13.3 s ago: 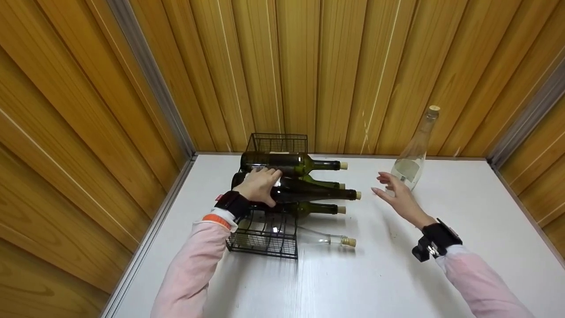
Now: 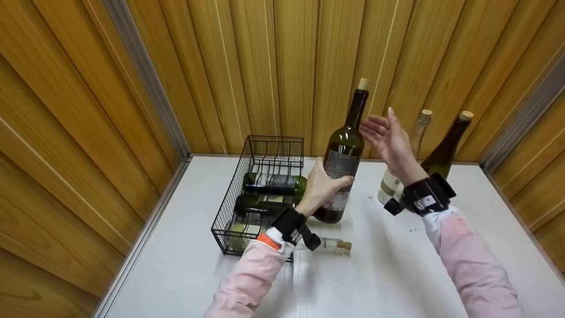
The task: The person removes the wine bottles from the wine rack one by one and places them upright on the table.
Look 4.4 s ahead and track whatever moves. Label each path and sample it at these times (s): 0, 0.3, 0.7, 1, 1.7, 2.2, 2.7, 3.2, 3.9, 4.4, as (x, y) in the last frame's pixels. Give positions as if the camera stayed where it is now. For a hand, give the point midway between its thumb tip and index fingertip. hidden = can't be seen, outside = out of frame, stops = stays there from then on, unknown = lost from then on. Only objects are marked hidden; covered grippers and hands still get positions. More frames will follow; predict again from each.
dark green wine bottle with gray label: (343, 157) (350, 169) (353, 174) (354, 179) (354, 188) (359, 190) (380, 188) (416, 190) (441, 193) (441, 193)
left hand: (346, 173) (354, 185) (358, 192) (361, 197) (362, 206) (365, 207) (364, 209) (356, 204) stops
right hand: (384, 117) (379, 112) (374, 111) (366, 115) (356, 133) (362, 134) (385, 136) (428, 147) (461, 154) (466, 157)

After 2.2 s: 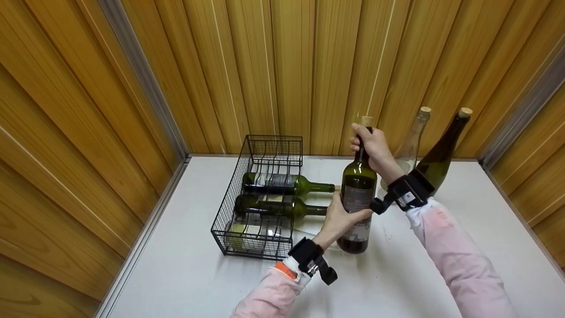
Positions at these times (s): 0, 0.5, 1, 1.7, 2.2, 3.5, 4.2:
dark green wine bottle with gray label: (358, 188) (380, 186) (415, 188) (441, 190) stops
left hand: (365, 206) (364, 207) (356, 203) (353, 204) (353, 204) (340, 195) (279, 170)
right hand: (361, 132) (384, 134) (427, 144) (460, 151) (465, 154) (454, 152) (479, 137)

